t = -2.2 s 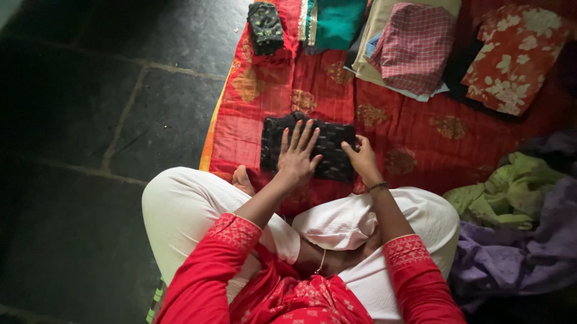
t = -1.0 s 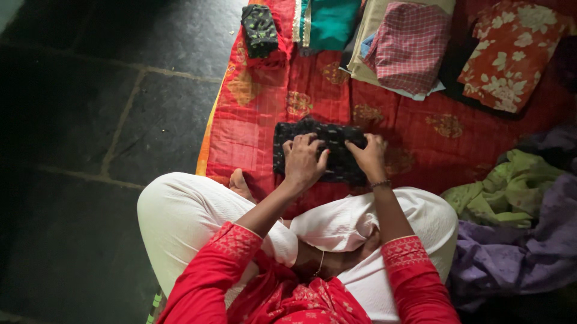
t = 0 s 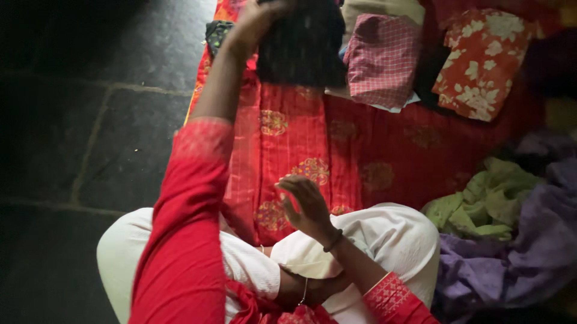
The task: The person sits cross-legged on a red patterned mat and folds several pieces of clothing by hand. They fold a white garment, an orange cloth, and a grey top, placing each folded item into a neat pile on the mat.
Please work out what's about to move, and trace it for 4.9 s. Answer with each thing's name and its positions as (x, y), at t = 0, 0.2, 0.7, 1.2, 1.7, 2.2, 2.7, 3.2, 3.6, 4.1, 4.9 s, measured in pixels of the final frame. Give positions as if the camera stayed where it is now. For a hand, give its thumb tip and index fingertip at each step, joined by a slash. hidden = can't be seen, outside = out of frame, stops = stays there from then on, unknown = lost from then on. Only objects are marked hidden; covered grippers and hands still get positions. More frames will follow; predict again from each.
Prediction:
white garment: hidden hidden hidden hidden outside outside outside outside outside outside (336, 207)
purple cloth: (514, 252) (514, 252) (514, 252) (514, 252) (514, 252) (546, 276) outside outside stops
left hand: (288, 7)/(292, 0) (263, 9)/(227, 1) (223, 153)/(208, 135) (218, 155)/(202, 136) (220, 157)/(207, 138) (265, 185)/(253, 156) (277, 204)/(265, 170) (257, 188)/(242, 163) (259, 188)/(243, 163) (264, 187)/(249, 162) (271, 194)/(248, 162)
right hand: (284, 197)/(280, 185) (285, 192)/(281, 177) (277, 202)/(275, 183) (294, 210)/(296, 199) (490, 307)/(521, 298) (461, 301)/(466, 301) (454, 304)/(453, 303) outside outside outside (317, 197)/(318, 179)

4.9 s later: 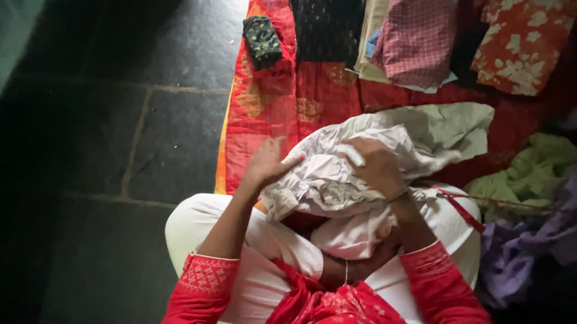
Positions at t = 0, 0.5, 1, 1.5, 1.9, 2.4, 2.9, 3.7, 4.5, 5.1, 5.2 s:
white garment: (361, 162) (360, 162) (312, 147) (306, 147) (302, 144) (299, 141) (295, 142) (288, 126) (291, 125) (299, 133) (296, 133)
thin red fabric strip: (464, 207) (460, 207) (476, 198) (476, 198) (476, 198) (476, 198) (467, 207) (379, 93) (290, 103) stops
left hand: (302, 160)/(279, 135) (307, 171)/(304, 148) (215, 112)/(198, 97) (316, 203)/(311, 170) (324, 168)/(310, 167) (200, 112)/(213, 111) (332, 181)/(329, 160) (201, 103)/(198, 93) (183, 102)/(192, 92) (257, 124)/(244, 108) (279, 153)/(261, 126)
right hand: (343, 157)/(343, 142) (363, 154)/(362, 138) (437, 113)/(441, 105) (364, 166)/(367, 158) (338, 157)/(347, 134) (360, 153)/(350, 162) (332, 170)/(329, 168) (471, 113)/(466, 109) (378, 124)/(374, 117) (328, 157)/(356, 120) (327, 161)/(349, 123)

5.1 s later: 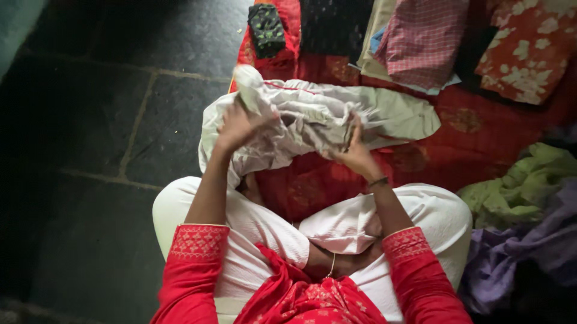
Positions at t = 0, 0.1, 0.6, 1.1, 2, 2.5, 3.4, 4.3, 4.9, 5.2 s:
white garment: (302, 121) (299, 122) (301, 151) (527, 231) hidden hidden hidden hidden hidden hidden
purple cloth: (525, 248) (525, 248) (525, 248) (525, 248) (525, 248) outside outside outside stops
light green cloth: (521, 186) (521, 186) (521, 186) (521, 186) (521, 186) (521, 186) (521, 186) outside (520, 282) (539, 273)
left hand: (261, 111)/(248, 96) (281, 142)/(264, 115) (319, 165)/(316, 151) (315, 224)/(328, 201) (305, 192)/(313, 173) (311, 194)/(317, 172) (312, 197)/(318, 171) (304, 195)/(307, 160) (317, 193)/(323, 165) (311, 191)/(316, 165)
right hand: (329, 147)/(358, 111) (328, 151)/(351, 114) (318, 184)/(320, 152) (489, 230)/(542, 216) outside (512, 250)/(538, 243) outside (494, 200)/(528, 186) outside (469, 286)/(458, 284)

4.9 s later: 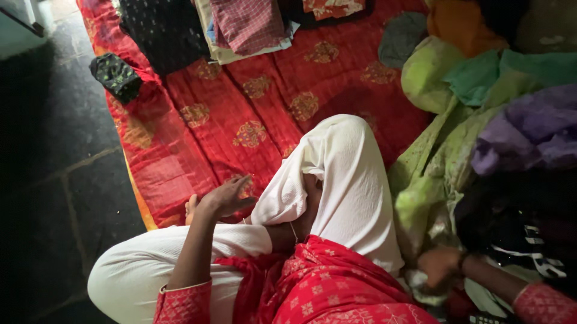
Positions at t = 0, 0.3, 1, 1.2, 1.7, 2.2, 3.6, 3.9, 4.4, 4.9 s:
orange cloth: (462, 27) (462, 27) (462, 27) (462, 27) (462, 27) (462, 27) (293, 86) (297, 88) (270, 106) (249, 123)
light green cloth: (433, 167) (430, 156) (430, 156) (420, 142) (412, 141) (408, 146) (420, 150) stops
left hand: (253, 201)/(246, 173) (248, 202)/(240, 178) (247, 199)/(234, 178) (250, 198)/(239, 177) (250, 193)/(236, 171) (248, 192)/(234, 171) (238, 177)/(213, 156) (219, 167)/(200, 159) (143, 171)/(126, 150) (116, 189)/(107, 166)
right hand: (425, 280)/(432, 271) (408, 193)/(402, 196) (442, 63)/(457, 54) (442, 57)/(459, 50) (428, 77)/(442, 69) (424, 91)/(438, 81) (268, 151)/(268, 146) (259, 155)/(262, 154) (260, 157)/(251, 160) (294, 110)/(287, 115)

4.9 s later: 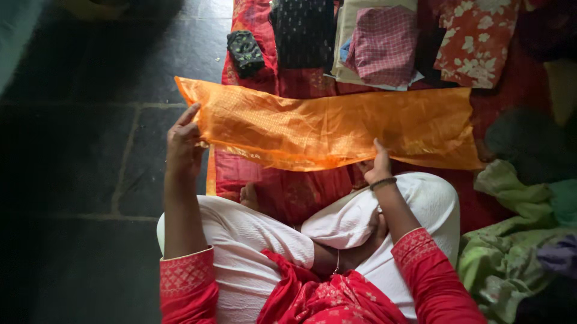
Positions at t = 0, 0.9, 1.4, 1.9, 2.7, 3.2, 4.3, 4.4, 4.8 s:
orange cloth: (334, 128) (325, 120) (340, 138) (337, 137) (283, 142) (279, 138) (297, 143) stops
left hand: (198, 128)/(200, 104) (197, 129)/(198, 103) (213, 146)/(205, 125) (231, 119)/(233, 116) (254, 139)/(243, 137) (227, 134)/(206, 127) (260, 162)/(248, 123) (265, 174)/(256, 127) (264, 185)/(253, 130)
right hand: (377, 136)/(366, 137) (464, 143)/(462, 135) (470, 150)/(471, 141) (411, 122)/(419, 112) (312, 155)/(312, 141) (334, 145)/(348, 137) (322, 149)/(330, 129) (303, 150)/(308, 129) (260, 148)/(258, 125)

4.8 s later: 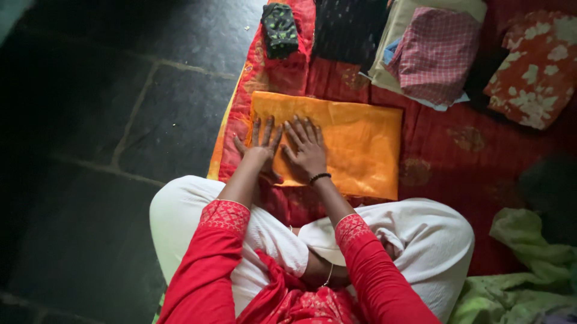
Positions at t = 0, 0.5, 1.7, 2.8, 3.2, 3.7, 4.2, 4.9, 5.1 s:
orange cloth: (325, 146) (325, 146) (320, 147) (344, 152) (343, 152) (332, 152) (319, 150) stops
left hand: (280, 183)/(279, 126) (279, 185)/(279, 123) (290, 165)/(275, 124) (317, 173)/(311, 142) (323, 171)/(317, 144) (332, 163)/(326, 146) (308, 150)/(302, 149) (302, 157)/(294, 150) (301, 154)/(297, 145)
right hand: (283, 146)/(286, 122) (347, 125)/(364, 105) (378, 156)/(398, 146) (378, 153)/(392, 144) (380, 145)/(391, 134) (354, 152)/(368, 134) (320, 169)/(316, 154) (326, 163)/(321, 156) (328, 162)/(324, 152)

